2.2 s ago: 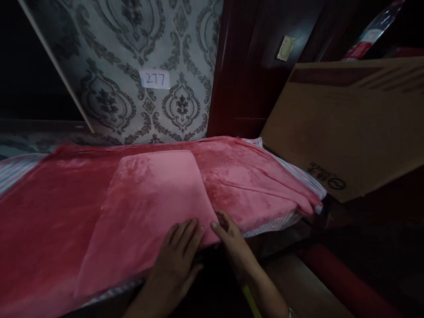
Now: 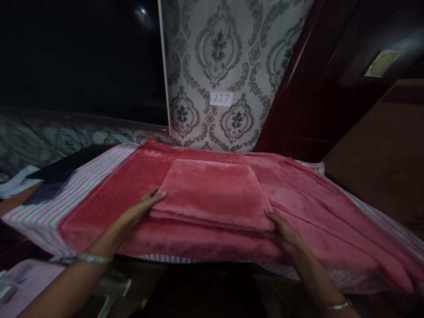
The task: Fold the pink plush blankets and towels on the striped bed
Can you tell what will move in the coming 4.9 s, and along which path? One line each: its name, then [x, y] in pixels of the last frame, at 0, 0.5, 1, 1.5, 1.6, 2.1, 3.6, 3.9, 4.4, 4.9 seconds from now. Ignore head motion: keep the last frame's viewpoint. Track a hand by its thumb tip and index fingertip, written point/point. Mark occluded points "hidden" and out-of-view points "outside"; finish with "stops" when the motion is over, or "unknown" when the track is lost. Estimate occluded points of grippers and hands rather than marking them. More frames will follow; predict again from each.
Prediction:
left hand: [167, 192]/[166, 187] [163, 191]/[160, 184] [196, 168]/[191, 161] [194, 169]/[190, 164] [195, 170]/[191, 164] [189, 177]/[188, 168] [182, 224]/[187, 216] [177, 223]/[185, 221] [179, 228]/[188, 219] [184, 242]/[192, 228]
right hand: [263, 210]/[260, 210] [273, 215]/[273, 207] [227, 170]/[231, 164] [231, 172]/[232, 169] [231, 172]/[232, 170] [233, 174]/[233, 171] [178, 198]/[171, 193] [192, 177]/[191, 170] [183, 177]/[184, 168] [167, 189]/[168, 177]

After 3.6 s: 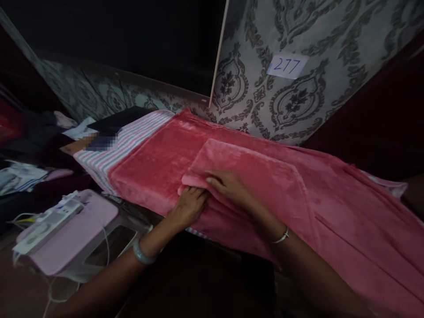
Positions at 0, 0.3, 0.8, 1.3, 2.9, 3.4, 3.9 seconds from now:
folded pink plush towel: [252, 187] [249, 185] [248, 185] [251, 185] [239, 179] [238, 180] [239, 184]
left hand: [208, 200]/[213, 194] [203, 198]/[210, 198] [204, 203]/[214, 197] [207, 217]/[217, 207] [190, 182]/[192, 170] [195, 166]/[190, 157] [190, 163]/[184, 145]
right hand: [209, 176]/[202, 168] [224, 157]/[223, 148] [215, 155]/[216, 144] [197, 162]/[199, 151] [296, 216]/[298, 202] [297, 207]/[303, 195] [303, 205]/[302, 192]

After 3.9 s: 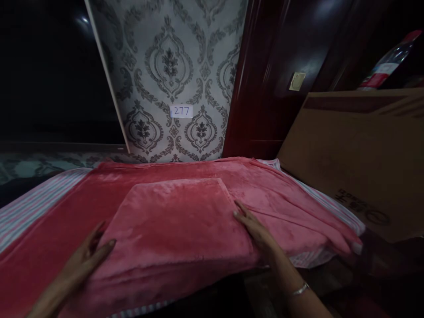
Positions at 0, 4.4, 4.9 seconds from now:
folded pink plush towel: [178, 223] outside hidden

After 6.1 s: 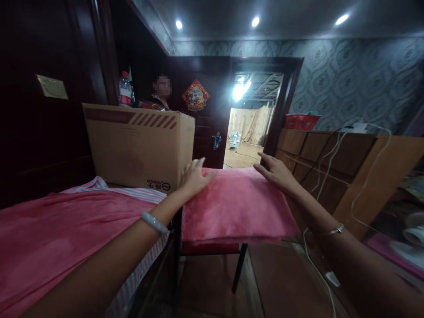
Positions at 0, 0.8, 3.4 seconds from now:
left hand: [215, 173]/[205, 161] [232, 206]/[226, 179] unknown
right hand: [253, 167]/[256, 156] [232, 178]/[230, 170] outside

